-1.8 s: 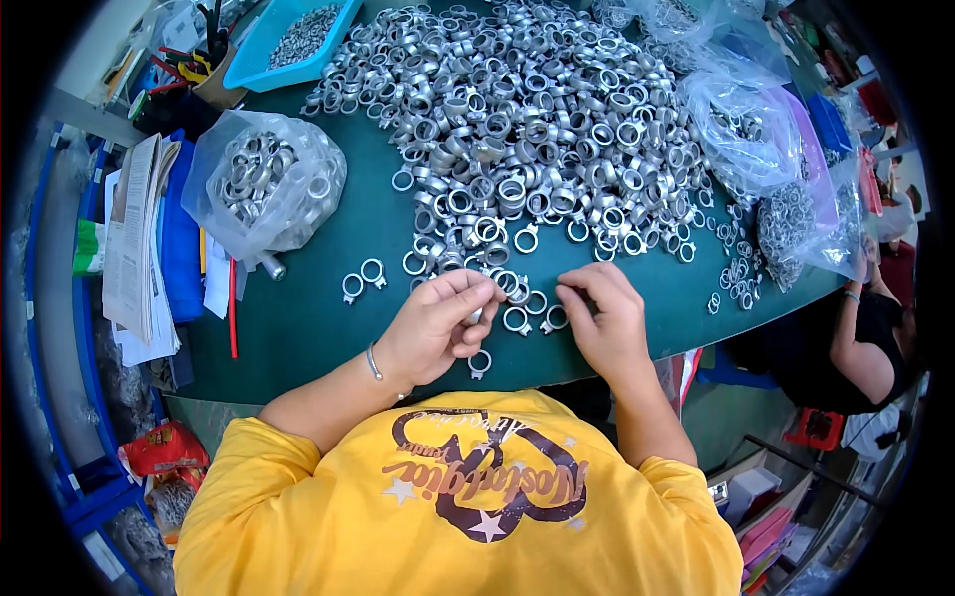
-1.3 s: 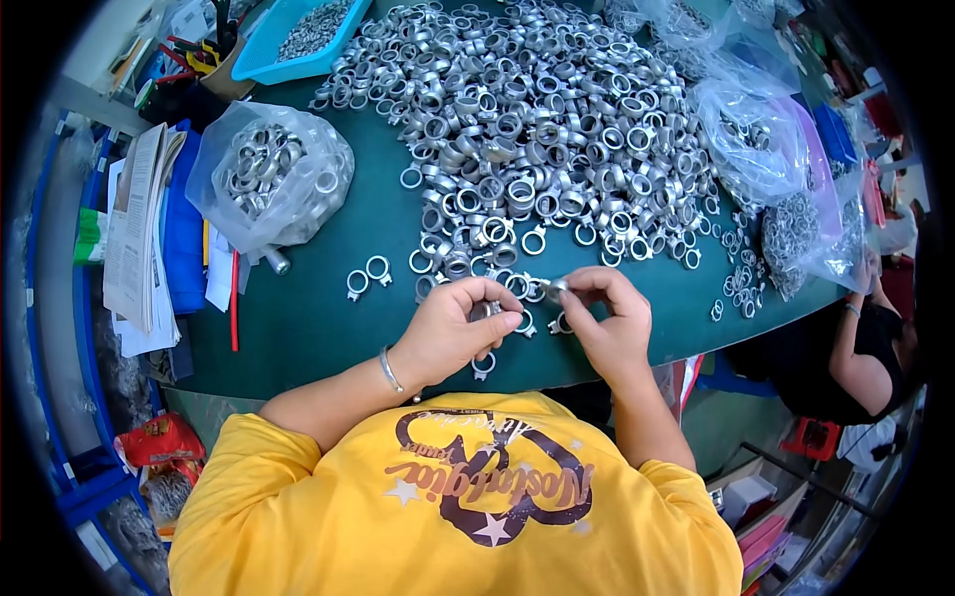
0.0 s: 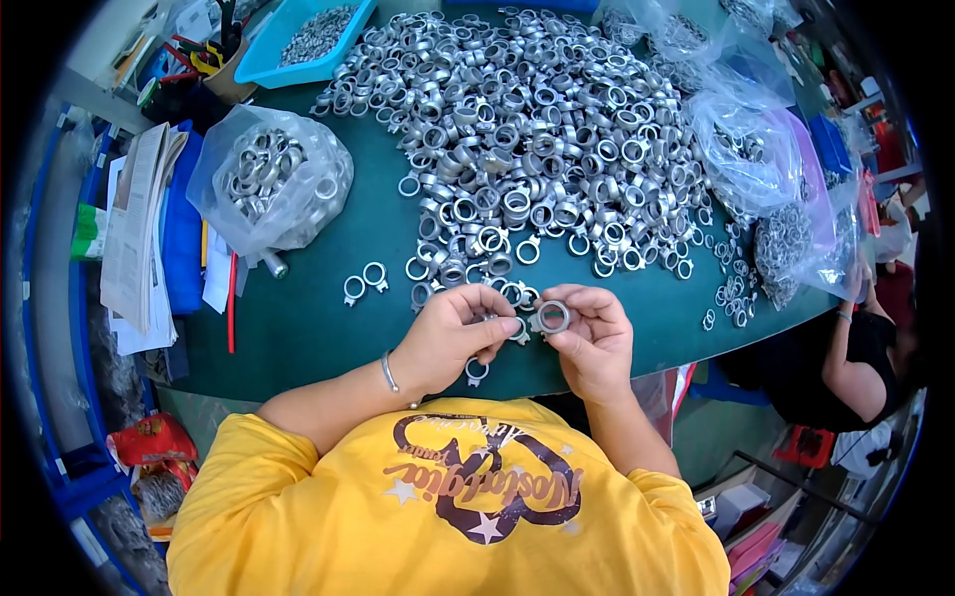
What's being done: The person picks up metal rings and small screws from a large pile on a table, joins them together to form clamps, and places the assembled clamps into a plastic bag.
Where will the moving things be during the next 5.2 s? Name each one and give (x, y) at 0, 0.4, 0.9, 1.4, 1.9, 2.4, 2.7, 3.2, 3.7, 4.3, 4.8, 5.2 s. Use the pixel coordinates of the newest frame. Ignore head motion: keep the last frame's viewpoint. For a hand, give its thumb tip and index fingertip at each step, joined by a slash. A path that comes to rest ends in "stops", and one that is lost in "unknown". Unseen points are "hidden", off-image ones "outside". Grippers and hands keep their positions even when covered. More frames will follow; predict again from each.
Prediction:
silver metal clamp ring: (485, 319) (467, 344) (470, 324) (469, 334) (469, 331) (466, 329) (465, 331) (462, 329) (459, 315) (455, 320) (454, 317) (453, 309)
silver metal clamp ring: (552, 316) (473, 339) (482, 321) (479, 331) (482, 326) (479, 326) (477, 328) (473, 325) (477, 340) (465, 317) (463, 314) (458, 306)
silver metal clamp ring: (527, 298) (523, 299) (517, 318) (520, 318) (520, 321) (515, 321) (514, 324) (522, 323) (493, 327) (491, 313) (492, 310) (479, 314)
silver metal clamp ring: hidden hidden hidden hidden hidden hidden hidden (526, 298) (526, 298) (516, 281) (520, 287) (534, 288)
left hand: (512, 324)/(512, 317) (490, 309)/(498, 321) (510, 329)/(509, 321) (509, 340)/(512, 328) (514, 342)/(509, 323) (512, 337)/(504, 324) (513, 340)/(504, 327) (509, 332)/(506, 323) (489, 308)/(511, 301) (497, 323)/(508, 304) (499, 321)/(506, 301) (489, 310)/(495, 296)
right hand: (554, 340)/(568, 300) (544, 303)/(547, 288) (531, 312)/(529, 300) (526, 334)/(530, 302) (525, 334)/(533, 304) (516, 339)/(527, 311) unknown

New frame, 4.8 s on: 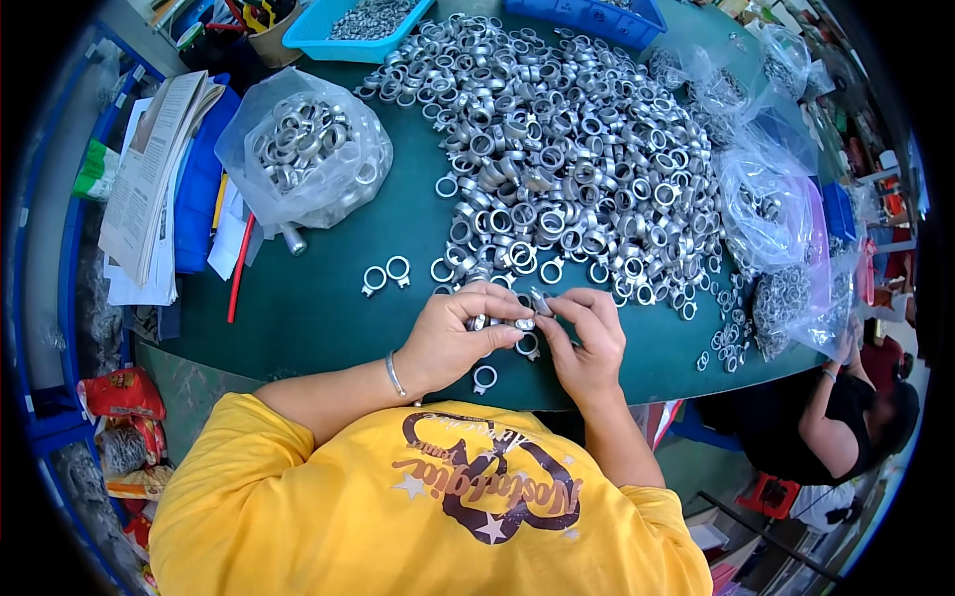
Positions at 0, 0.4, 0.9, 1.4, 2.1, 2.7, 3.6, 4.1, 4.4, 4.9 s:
silver metal clamp ring: (540, 304) (554, 307) (552, 329) (561, 325) hidden hidden hidden hidden hidden hidden
silver metal clamp ring: hidden (545, 316) (545, 316) (545, 316) (545, 316) (555, 330) (555, 343) (549, 347) (546, 346) (673, 285)
left hand: (516, 334)/(526, 316) (508, 322)/(515, 310) (510, 333)/(521, 325) (524, 335)/(528, 330) (313, 110)/(309, 101) (403, 199)/(400, 195) (537, 358)/(540, 346) (536, 361)/(536, 349) (537, 361)/(533, 353) (515, 343)/(522, 317)
right hand: (544, 317)/(555, 304) (552, 325)/(566, 308) (556, 328)/(544, 312) (559, 324)/(550, 316) (601, 330)/(594, 327) (556, 321)/(552, 317) (556, 348)/(553, 323) (556, 330)/(536, 332) (554, 329)/(533, 336) (655, 296)/(665, 296)

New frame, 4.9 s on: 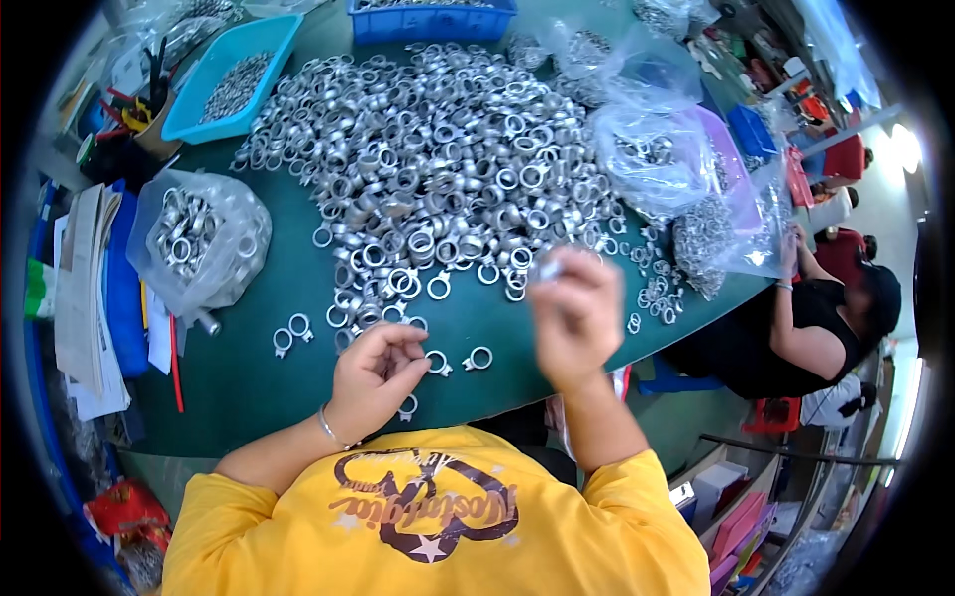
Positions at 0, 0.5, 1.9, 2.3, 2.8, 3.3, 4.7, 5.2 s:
silver metal clamp ring: (480, 358) (480, 358) (454, 364) (463, 356) (398, 358) (399, 351) (396, 359) (396, 362)
silver metal clamp ring: (439, 288) (439, 288) (439, 288) (439, 288) (450, 290) (433, 337) (444, 347) (442, 357)
left hand: (425, 366)/(423, 340) (412, 357)/(412, 339) (439, 381)/(440, 370) (431, 361)/(440, 357) (425, 353)/(428, 356) (428, 356)/(430, 350) (429, 362)/(426, 354) (426, 365)/(431, 363)
right hand: (544, 283)/(549, 281) (511, 324)/(506, 310) (464, 362)/(456, 336) (470, 376)/(478, 339) (456, 303)/(453, 294) (444, 348)/(442, 342) (455, 376)/(460, 335) (442, 376)/(446, 339)

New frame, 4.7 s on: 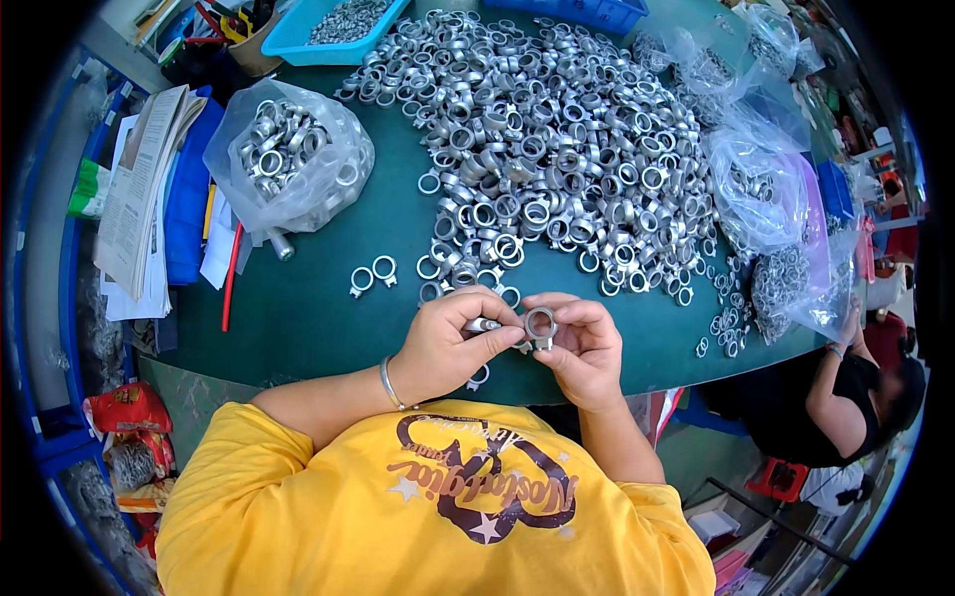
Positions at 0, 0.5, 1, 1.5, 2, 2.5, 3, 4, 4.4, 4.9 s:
silver metal clamp ring: (480, 325) (478, 328) (480, 324) (435, 285) (459, 305) (465, 314) (468, 316) (456, 318) (452, 319) (468, 329)
silver metal clamp ring: (540, 323) (532, 333) (531, 326) (475, 284) (471, 304) hidden hidden (484, 316) (465, 316) (480, 325)
silver metal clamp ring: (509, 297) (509, 297) (509, 297) (506, 298) (517, 312) (515, 321) (520, 316) hidden hidden hidden
left hand: (516, 335)/(513, 327) (509, 337)/(514, 337) (513, 336)/(515, 317) (455, 292)/(470, 268) (490, 304)/(495, 303) (500, 310)/(505, 320) (502, 311)/(509, 320) (474, 298)/(484, 307) (489, 319)/(495, 318) (511, 344)/(510, 327)
right hand: (539, 355)/(556, 315) (523, 352)/(540, 315) (533, 336)/(543, 312) (531, 310)/(525, 297) (519, 333)/(524, 322) (515, 340)/(524, 327) (524, 335)/(534, 326) (653, 257)/(656, 248) (525, 328)/(526, 315) (528, 325)/(524, 311)

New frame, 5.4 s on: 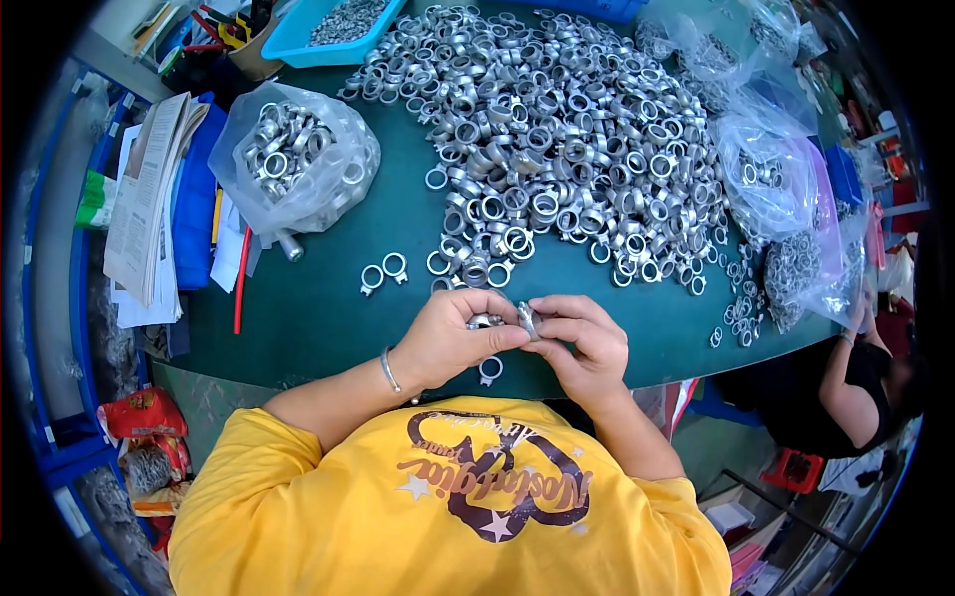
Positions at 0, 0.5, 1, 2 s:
silver metal clamp ring: (476, 322) (479, 337) (475, 338) (422, 303)
silver metal clamp ring: (489, 320) (492, 331) (490, 333) (434, 296)
silver metal clamp ring: (528, 320) (532, 325) (528, 327) (441, 300)
left hand: (521, 330)/(520, 322) (523, 348)/(520, 334) (521, 347)/(517, 336) (464, 296)/(461, 290)
right hand: (528, 341)/(537, 327) (560, 300)/(548, 289) (549, 306)/(522, 306) (505, 311)/(511, 301)

